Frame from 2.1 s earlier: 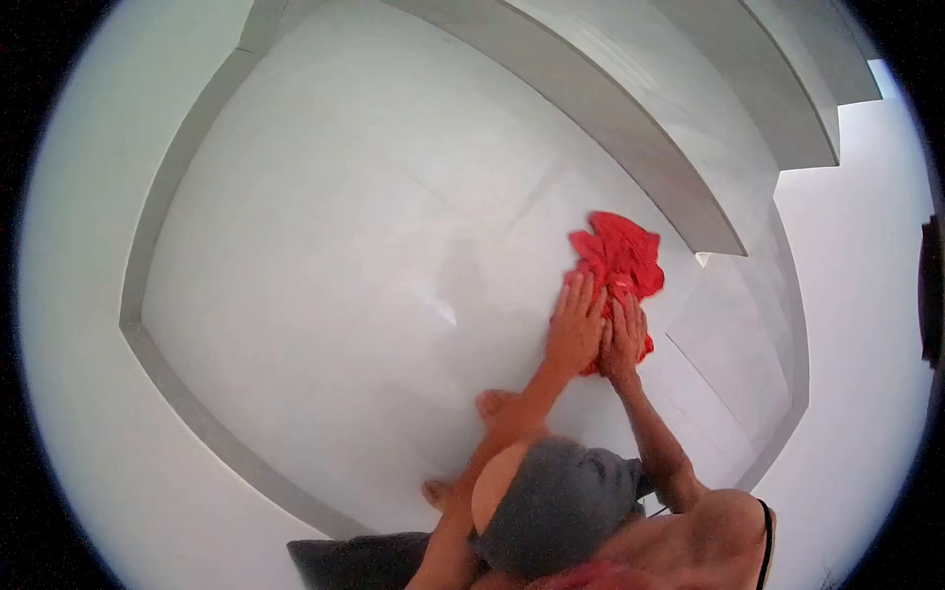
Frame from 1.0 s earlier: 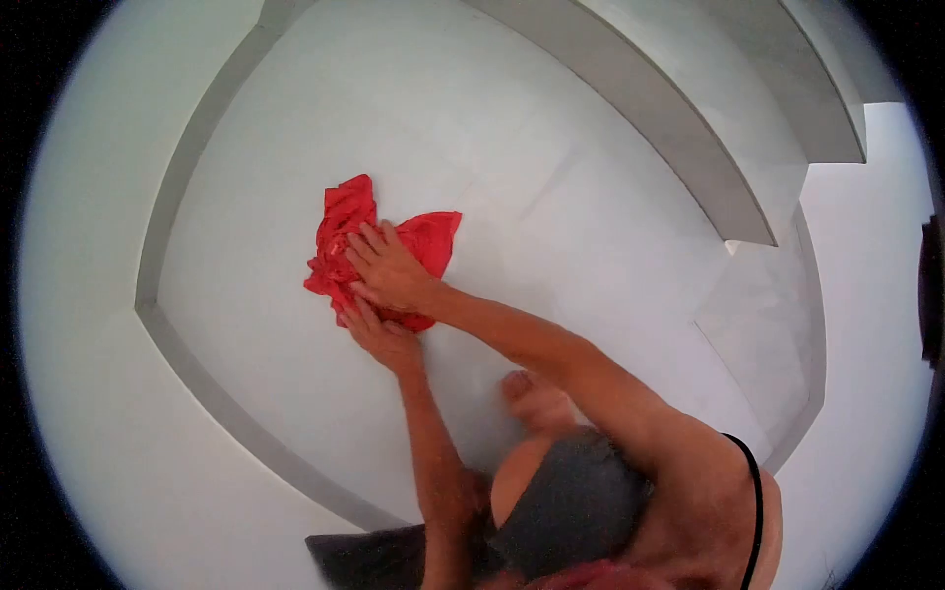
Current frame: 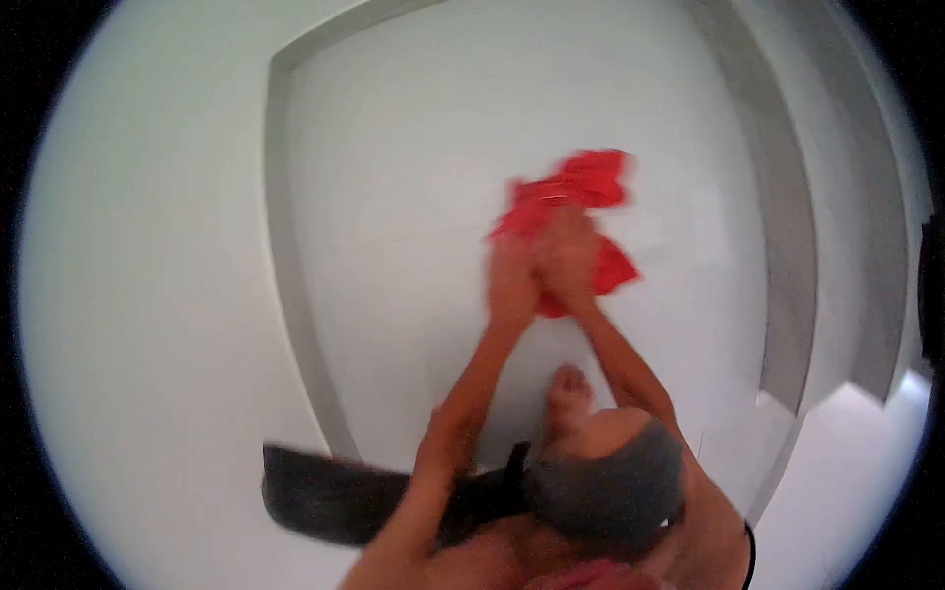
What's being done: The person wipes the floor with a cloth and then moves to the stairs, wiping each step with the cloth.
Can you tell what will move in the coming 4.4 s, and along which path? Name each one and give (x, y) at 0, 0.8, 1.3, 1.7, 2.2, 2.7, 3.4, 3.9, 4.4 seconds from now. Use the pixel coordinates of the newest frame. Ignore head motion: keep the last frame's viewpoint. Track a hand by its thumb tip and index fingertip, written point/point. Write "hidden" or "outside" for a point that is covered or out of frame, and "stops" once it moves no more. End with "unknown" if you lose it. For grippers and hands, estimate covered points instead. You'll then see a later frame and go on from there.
red cloth: (565, 226) (575, 192) (603, 236) (466, 213) (571, 217) (610, 183) (531, 154) (634, 188) (615, 196)
left hand: (528, 265)/(525, 243) (563, 229)/(557, 206) (573, 270)/(565, 247) (454, 244)/(432, 228) (560, 247)/(552, 225) (585, 202)/(584, 177) (503, 168)/(487, 149) (615, 207)/(612, 188) (496, 186)/(492, 190)
right hand: (544, 231)/(556, 224) (578, 215)/(585, 208) (582, 266)/(596, 240) (461, 240)/(461, 213) (579, 260)/(588, 233) (602, 196)/(615, 173) (525, 168)/(524, 145) (630, 215)/(642, 195) (621, 218)/(633, 199)

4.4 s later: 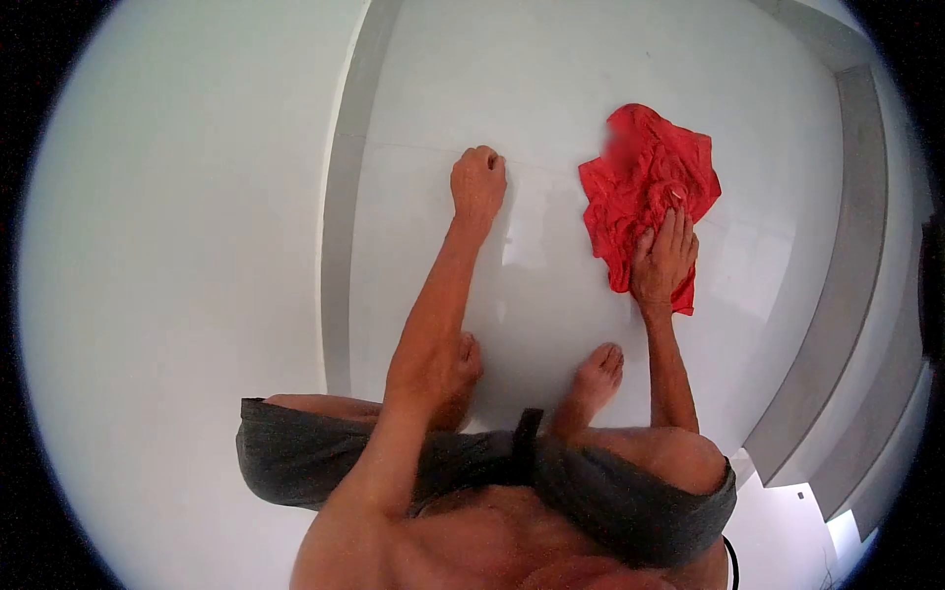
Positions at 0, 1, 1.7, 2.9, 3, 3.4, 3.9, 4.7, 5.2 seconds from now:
red cloth: (650, 199) (649, 200) (647, 208) (630, 183) (622, 187) (703, 119) (639, 116) (613, 106) (614, 145)
left hand: (497, 158)/(492, 161) (484, 160)/(480, 164) (479, 167)/(474, 166) (597, 199)/(597, 167) (588, 214)/(588, 177) (690, 121)/(696, 85) (622, 145)/(626, 100) (598, 150)/(611, 112) (595, 193)/(590, 160)
right hand: (651, 230)/(672, 209) (649, 234)/(671, 213) (648, 238)/(671, 218) (608, 214)/(629, 185) (603, 219)/(624, 190) (699, 139)/(721, 112) (642, 136)/(662, 102) (619, 132)/(632, 103) (598, 173)/(607, 142)

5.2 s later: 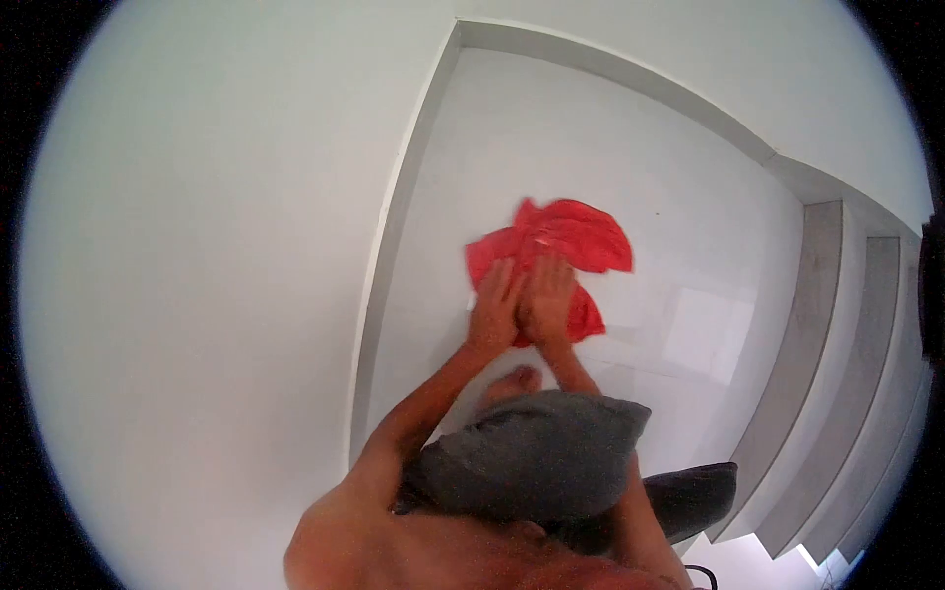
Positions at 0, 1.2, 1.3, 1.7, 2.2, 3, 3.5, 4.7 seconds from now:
red cloth: (548, 263) (672, 281) (694, 281) (706, 211) (627, 278) (679, 206) (695, 292) (698, 250)
left hand: (518, 301)/(521, 272) (666, 310)/(689, 279) (691, 303)/(713, 277) (693, 218)/(700, 196) (616, 318)/(605, 291) (684, 203)/(690, 172) (668, 311)/(679, 271) (693, 267)/(708, 225)
right hand: (528, 283)/(543, 258) (692, 300)/(701, 300) (713, 300)/(722, 304) (703, 203)/(714, 201) (616, 311)/(631, 273) (699, 249)/(716, 223) (678, 356)/(705, 312) (694, 313)/(724, 280)

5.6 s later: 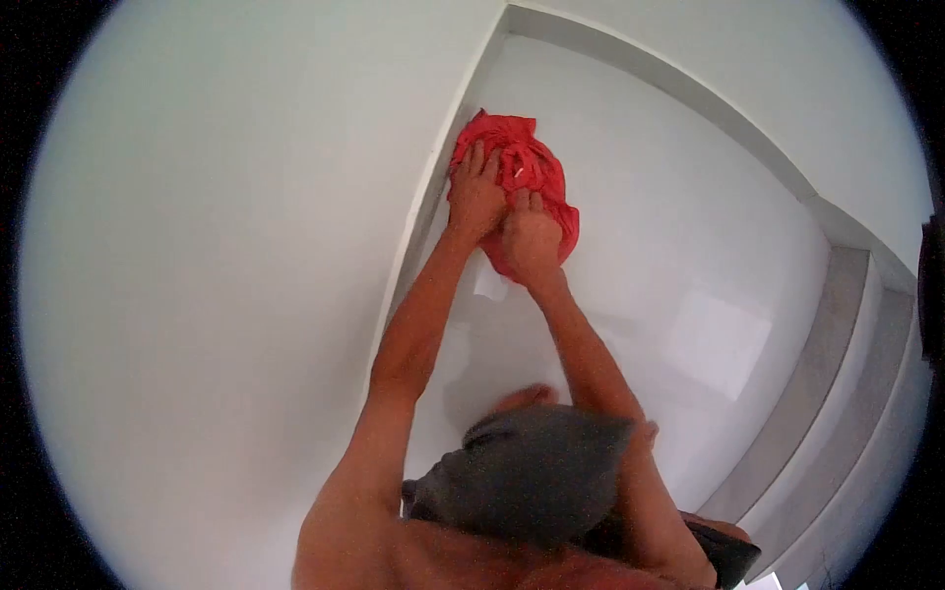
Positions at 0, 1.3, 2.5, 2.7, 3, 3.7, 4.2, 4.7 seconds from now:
red cloth: (514, 186) (464, 198) (456, 260) (444, 277) (449, 275) (461, 282) (462, 333) (484, 372)
left hand: (502, 182)/(494, 150) (469, 185)/(472, 161) (444, 160)/(445, 164) (430, 215)/(427, 214) (414, 198)/(415, 204) (441, 223)/(434, 223) (444, 261)/(441, 259) (444, 280)/(435, 277)
right hand: (494, 229)/(519, 204) (460, 227)/(484, 189) (458, 239)/(469, 237) (465, 250)/(472, 244) (471, 259)/(477, 251) (474, 254)/(479, 245) (477, 332)/(478, 324) (597, 450)/(594, 445)

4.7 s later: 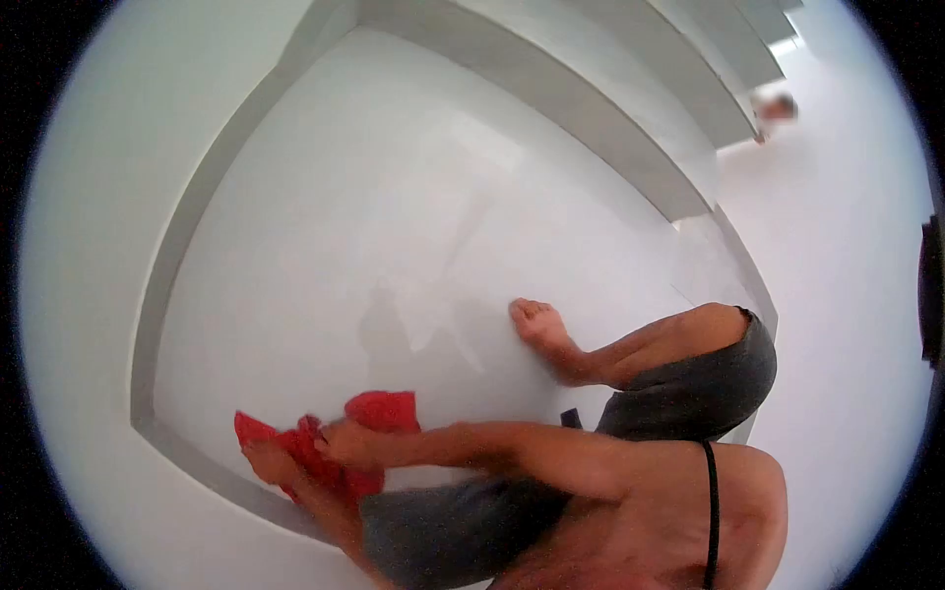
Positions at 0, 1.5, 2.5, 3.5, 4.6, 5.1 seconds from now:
red cloth: (332, 444) (388, 392) (327, 428) (331, 445) (385, 411) (371, 424)
left hand: (253, 447)/(256, 451) (395, 388)/(379, 365) (319, 430)/(280, 418) (307, 426)/(270, 428) (394, 416)/(356, 411) (359, 443)/(321, 432)
right hand: (480, 310)/(478, 310) (403, 393)/(386, 366) (324, 411)/(312, 398) (324, 431)/(308, 417) (392, 381)/(379, 379) (384, 399)/(367, 379)

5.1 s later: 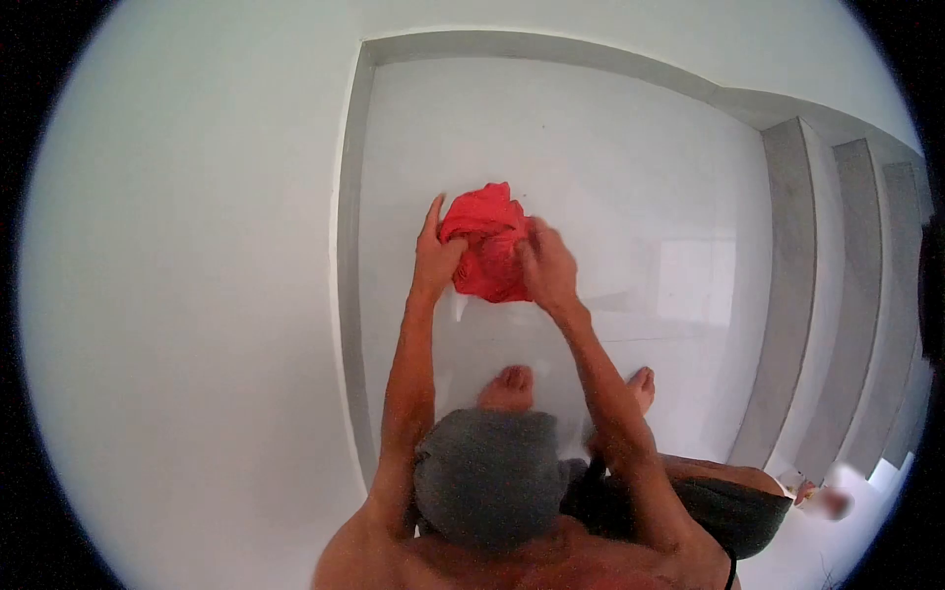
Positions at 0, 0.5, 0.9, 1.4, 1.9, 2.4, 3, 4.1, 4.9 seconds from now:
red cloth: (487, 243) (472, 250) (473, 234) (517, 194) (522, 107) (471, 288) (460, 133) (570, 75) (608, 246)
left hand: (461, 239)/(449, 198) (469, 272)/(466, 243) (467, 250)/(458, 224) (523, 207)/(518, 178) (529, 107)/(528, 88) (470, 311)/(466, 283) (458, 129)/(449, 108) (571, 72)/(572, 56) (611, 250)/(621, 229)
right hand: (525, 243)/(533, 221) (484, 281)/(492, 246) (486, 267)/(487, 232) (533, 223)/(541, 200) (536, 132)/(550, 112) (492, 327)/(495, 294) (475, 147)/(481, 135) (580, 87)/(582, 89) (611, 280)/(621, 257)

